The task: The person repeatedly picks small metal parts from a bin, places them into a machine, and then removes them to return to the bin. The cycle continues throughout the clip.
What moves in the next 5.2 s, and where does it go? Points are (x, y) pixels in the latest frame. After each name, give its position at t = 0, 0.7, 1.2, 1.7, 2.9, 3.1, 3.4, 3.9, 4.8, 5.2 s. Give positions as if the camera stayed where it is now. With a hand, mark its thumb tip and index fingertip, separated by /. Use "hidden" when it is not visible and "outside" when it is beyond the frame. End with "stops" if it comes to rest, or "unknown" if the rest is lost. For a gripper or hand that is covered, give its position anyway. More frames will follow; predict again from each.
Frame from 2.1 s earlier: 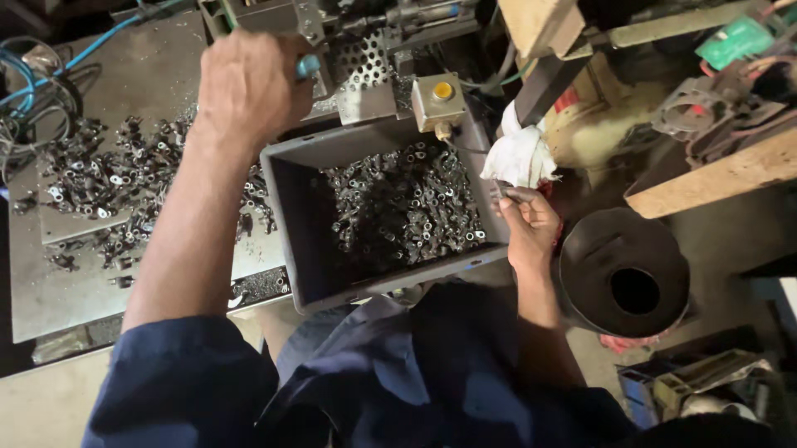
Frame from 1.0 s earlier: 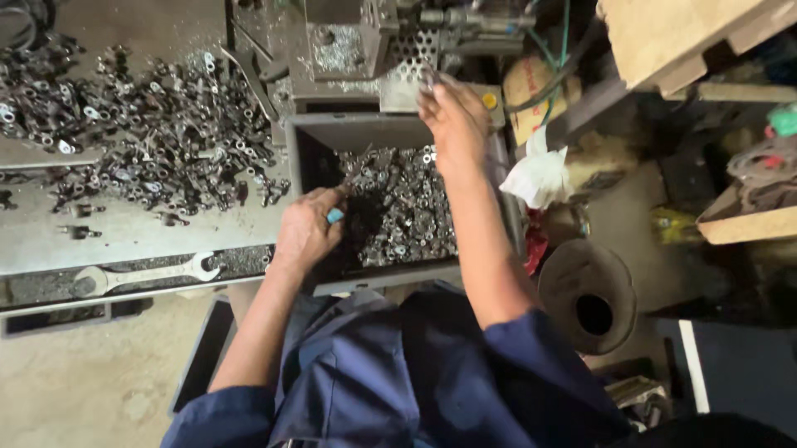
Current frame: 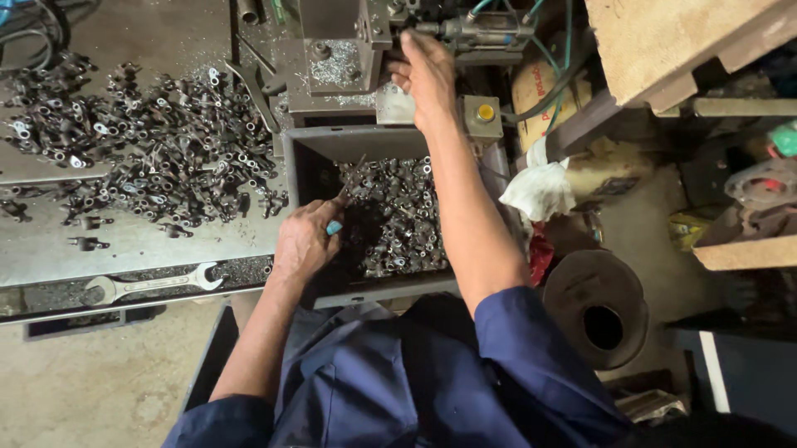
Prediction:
blue T-handle hex key: (333, 227) (246, 244) (275, 217) (227, 268) (335, 312) (335, 277) (365, 267) (344, 170) (390, 279) (405, 201)
small metal rocker arm: hidden hidden hidden hidden (385, 304) (480, 243) (501, 233) (503, 235) (506, 234) (508, 229)
left hand: (334, 230)/(341, 202) (256, 226)/(250, 215) (266, 217)/(267, 206) (236, 267)/(230, 247) (353, 311)/(355, 277) (340, 280)/(342, 258) (355, 266)/(359, 260) (335, 171)/(332, 162) (393, 281)/(394, 264) (391, 209)/(389, 199)
right hand: (404, 35)/(403, 29) (474, 130)/(486, 101) (485, 241)/(500, 220) (505, 258)/(508, 249) (392, 311)/(389, 290) (481, 249)/(483, 231) (499, 244)/(509, 227) (501, 242)/(510, 228) stops

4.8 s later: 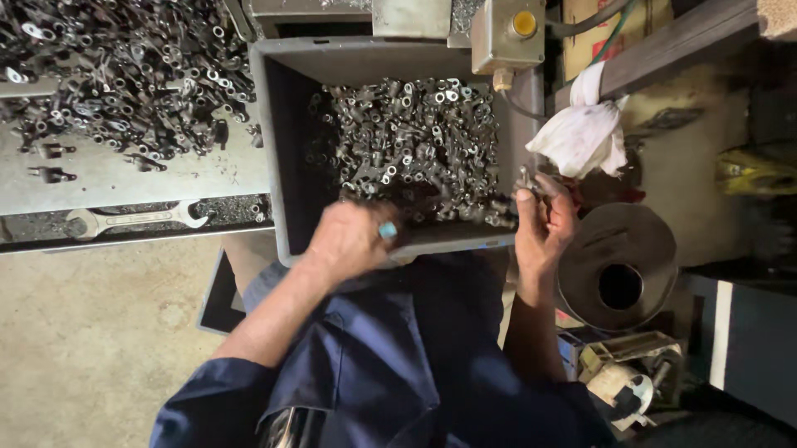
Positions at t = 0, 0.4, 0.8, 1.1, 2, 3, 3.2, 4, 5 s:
blue T-handle hex key: (387, 230) (410, 138) (404, 142) (398, 146) (264, 140) hidden hidden outside (333, 169)
small metal rocker arm: (528, 183) (529, 179) (526, 183) (528, 179) (526, 181) (514, 178) (513, 176) (515, 172) outside
left hand: (390, 233)/(392, 214) (393, 147)/(391, 134) (325, 208)/(315, 215) (376, 153)/(372, 152) (269, 147)/(269, 129) outside outside outside (335, 176)/(333, 154)
right hand: (525, 194)/(539, 177) (527, 192)/(540, 177) (522, 194)/(535, 177) (522, 190)/(534, 173) (519, 190)/(533, 174) (511, 184)/(518, 173) (513, 182)/(518, 170) (516, 176)/(522, 166) outside

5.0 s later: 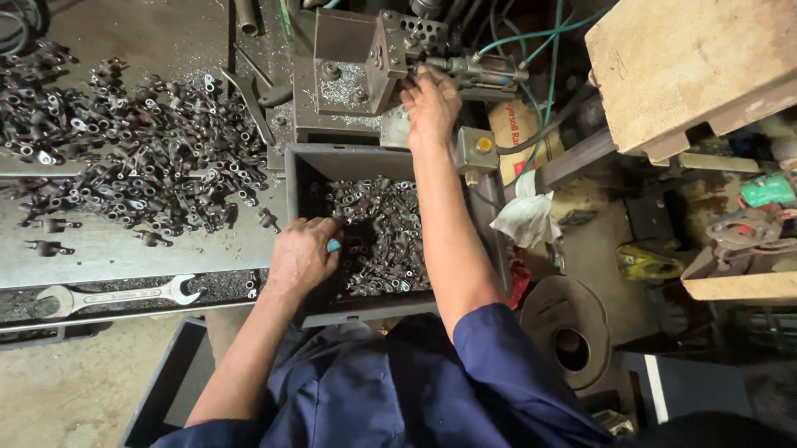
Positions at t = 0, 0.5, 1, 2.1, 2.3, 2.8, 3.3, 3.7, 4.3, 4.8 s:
blue T-handle hex key: (333, 245) (332, 245) (328, 241) (260, 231) (273, 225) (267, 240) (251, 268) (357, 261) (347, 265) (348, 242)
small metal rocker arm: (269, 220) (269, 220) (269, 220) (269, 220) (267, 222) (263, 227) (299, 258) (400, 266) (425, 267) (431, 261)
left hand: (333, 251)/(333, 233) (334, 250)/(336, 227) (333, 242)/(340, 215) (255, 230)/(255, 205) (263, 228)/(267, 213) (272, 244)/(265, 224) (289, 253)/(283, 246) (391, 263)/(384, 261) (383, 261)/(371, 253) (371, 255)/(355, 237)
right hand: (422, 62)/(425, 58) (474, 154)/(487, 134) (476, 161)/(513, 134) (425, 265)/(431, 248) (425, 266)/(431, 251) (422, 263)/(429, 250) (407, 268)/(413, 245) (404, 280)/(406, 257) (414, 267)/(417, 255) (413, 258)/(422, 247)

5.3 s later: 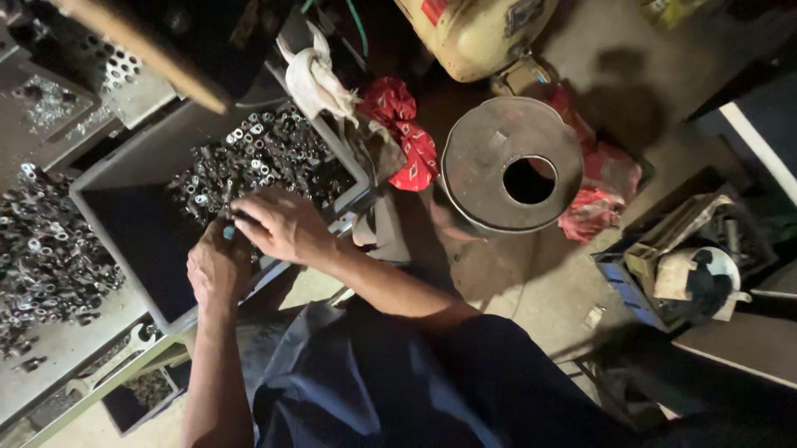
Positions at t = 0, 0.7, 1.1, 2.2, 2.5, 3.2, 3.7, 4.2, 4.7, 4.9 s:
blue T-handle hex key: (229, 231) hidden hidden (270, 234) (270, 234) (270, 234) (270, 234) (270, 234) (293, 223) (311, 215)
small metal rocker arm: (232, 212) (234, 206) (237, 197) (256, 183) (259, 191) (251, 201) (264, 187) (291, 168) (287, 169) (285, 172)
left hand: (242, 229)/(232, 219) (245, 225)/(232, 210) (247, 234)/(232, 223) (321, 292)/(309, 297) (340, 311)/(335, 314) (284, 356)/(269, 339) (239, 346)/(228, 337) (199, 348)/(189, 341) (269, 238)/(269, 227) (291, 220)/(293, 221)
right hand: (237, 222)/(236, 206) (237, 221)/(241, 201) (240, 208)/(246, 191) (249, 189)/(255, 179) (251, 194)/(260, 187) (260, 211)/(265, 200) (275, 195)/(281, 187) (300, 178)/(303, 165) (299, 179)/(301, 166) (295, 184)/(299, 171)

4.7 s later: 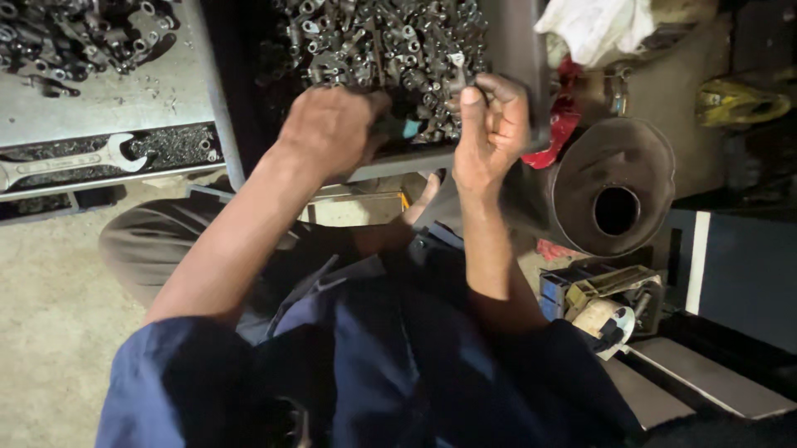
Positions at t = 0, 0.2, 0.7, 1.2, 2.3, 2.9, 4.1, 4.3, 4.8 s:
blue T-handle hex key: (405, 128) (408, 124) (171, 100) (187, 140) hidden hidden (127, 26) stops
grey-green T-handle hex key: hidden hidden hidden hidden hidden hidden (311, 40) (306, 62) (327, 52)
small metal rocker arm: (461, 71) (457, 73) (465, 97) (479, 107) (466, 108) (454, 105) (436, 75) (438, 74) (441, 68)
left hand: (369, 129)/(368, 114) (386, 118)/(380, 118) (249, 102)/(224, 88) (219, 113)/(190, 89) (143, 106)/(133, 89) (289, 171)/(287, 186) (320, 29)/(314, 4) (308, 76)/(307, 40) (338, 76)/(339, 69)
right hand: (471, 93)/(483, 80) (466, 98)/(477, 84) (475, 116)/(490, 101) (488, 119)/(503, 103) (475, 124)/(494, 109) (464, 126)/(482, 109) (444, 93)/(452, 81) (445, 91)/(454, 77) (447, 82)/(455, 67)

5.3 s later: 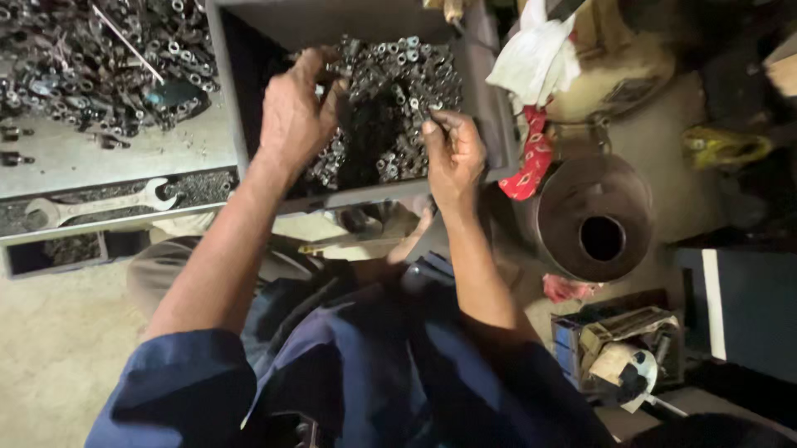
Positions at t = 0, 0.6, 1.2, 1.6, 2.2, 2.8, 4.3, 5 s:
grey-green T-handle hex key: (320, 87) (356, 121) (376, 108) (315, 72) outside (284, 78) (274, 70) (192, 82)
small metal rocker arm: (431, 116) (444, 112) (420, 108) (456, 115) (448, 116) (401, 36) outside outside
left hand: (340, 84)/(333, 56) (367, 107)/(359, 87) (403, 119)/(384, 105) (347, 69)/(337, 82) outside (288, 79)/(292, 70) (280, 74)/(286, 48) (198, 82)/(183, 45)
right hand: (429, 127)/(434, 118) (432, 101)/(435, 91) (431, 92)/(431, 82) (453, 114)/(457, 108) (434, 125)/(438, 119) (423, 46)/(419, 39) outside (391, 143)/(399, 123)

